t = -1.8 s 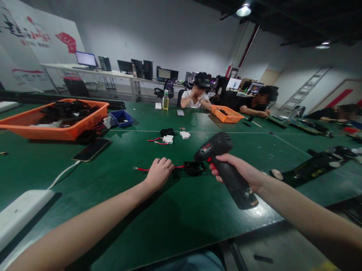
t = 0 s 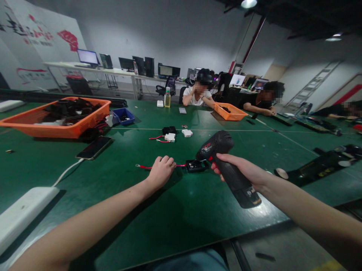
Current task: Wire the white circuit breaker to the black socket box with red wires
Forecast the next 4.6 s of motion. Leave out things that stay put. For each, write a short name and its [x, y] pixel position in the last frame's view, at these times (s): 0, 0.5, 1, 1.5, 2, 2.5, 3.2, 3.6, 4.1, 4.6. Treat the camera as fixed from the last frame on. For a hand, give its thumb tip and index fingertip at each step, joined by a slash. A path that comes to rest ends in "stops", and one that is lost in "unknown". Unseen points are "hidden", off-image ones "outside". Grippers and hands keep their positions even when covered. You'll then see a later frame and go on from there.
black cordless screwdriver: [227, 164] [228, 164] [228, 165] [229, 164] [231, 164] [233, 166] [242, 168] [243, 164] [236, 161] [240, 158]
left hand: [174, 166]/[174, 166] [174, 167]/[174, 166] [174, 167]/[174, 166] [173, 167]/[173, 166] [173, 167]/[174, 166] [173, 167]/[174, 166] [172, 166]/[173, 167] [173, 166]/[176, 163] [175, 166]/[177, 162] [156, 170]/[154, 152]
right hand: [214, 156]/[213, 166] [214, 155]/[213, 165] [215, 155]/[213, 164] [215, 155]/[213, 163] [217, 155]/[215, 163] [218, 156]/[215, 163] [228, 157]/[224, 165] [230, 160]/[231, 164] [230, 164]/[236, 165] [220, 173]/[218, 151]

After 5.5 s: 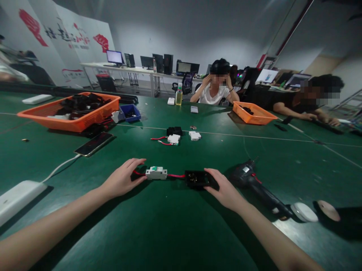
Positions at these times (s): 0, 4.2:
right hand: [207, 186]/[204, 170] outside

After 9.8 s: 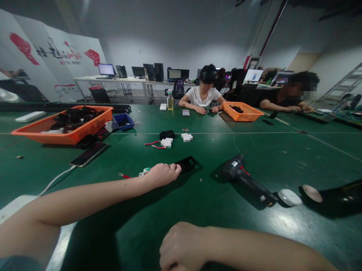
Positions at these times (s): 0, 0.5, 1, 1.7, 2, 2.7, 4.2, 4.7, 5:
wired breaker and socket box assembly: [169, 171] [152, 164] [124, 167] [119, 164] [120, 163] [123, 162] stops
short red wire: [158, 148] [158, 148] [158, 148] [158, 148] [158, 148] [154, 146] [142, 174] [156, 182] [156, 182]
left hand: [177, 173]/[178, 167] [159, 167]/[156, 165] [133, 161]/[128, 162] [128, 155]/[121, 158] [128, 154]/[120, 157] [128, 157]/[129, 145] stops
right hand: outside outside outside outside/[171, 270] outside/[172, 268] [153, 157]/[153, 150] [143, 175]/[146, 173] [157, 154]/[158, 148] [163, 153]/[164, 145]

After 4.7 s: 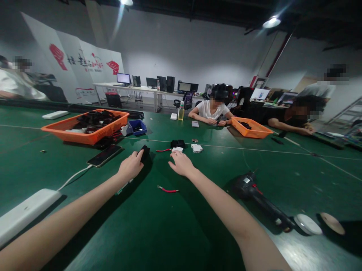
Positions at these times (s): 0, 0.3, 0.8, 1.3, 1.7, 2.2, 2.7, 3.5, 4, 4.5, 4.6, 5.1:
white circuit breaker: [178, 151] [177, 151] [178, 159] [181, 175] [179, 189] [190, 190] [191, 186] stops
longer red wire: [163, 151] [163, 151] [163, 151] [163, 151] [163, 151] [163, 151] [163, 151] [174, 158] [190, 190] [181, 204] [181, 204] [180, 214]
right hand: [169, 163]/[170, 157] [174, 162]/[176, 154] [174, 164]/[179, 155] [181, 181]/[183, 174] [178, 198]/[176, 183] [182, 194]/[186, 182] [166, 157]/[168, 152] [174, 160]/[176, 159] [191, 192]/[195, 192] [185, 209]/[186, 207] [184, 209]/[186, 207] [180, 211]/[185, 211]

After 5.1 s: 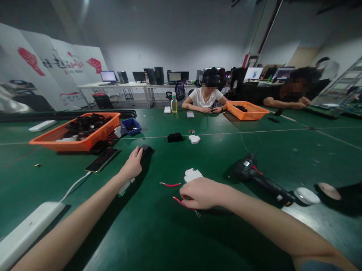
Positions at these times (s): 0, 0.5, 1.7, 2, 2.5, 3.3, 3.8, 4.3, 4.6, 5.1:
black socket box: [175, 137] [175, 137] [196, 148] [209, 170] [210, 175] stops
left hand: [138, 164]/[142, 149] [137, 162]/[142, 150] [138, 160]/[145, 149] [140, 162]/[146, 150] [141, 163]/[144, 149] [142, 162]/[143, 148] [146, 162]/[143, 148] [147, 158]/[143, 150] stops
right hand: [183, 203]/[189, 202] [178, 149]/[177, 149] [194, 153]/[198, 146] [207, 173]/[211, 167] [192, 156]/[196, 155] [167, 148]/[168, 145] [191, 195]/[188, 195] [195, 204]/[194, 205] [196, 201]/[195, 202] [198, 198]/[193, 195]

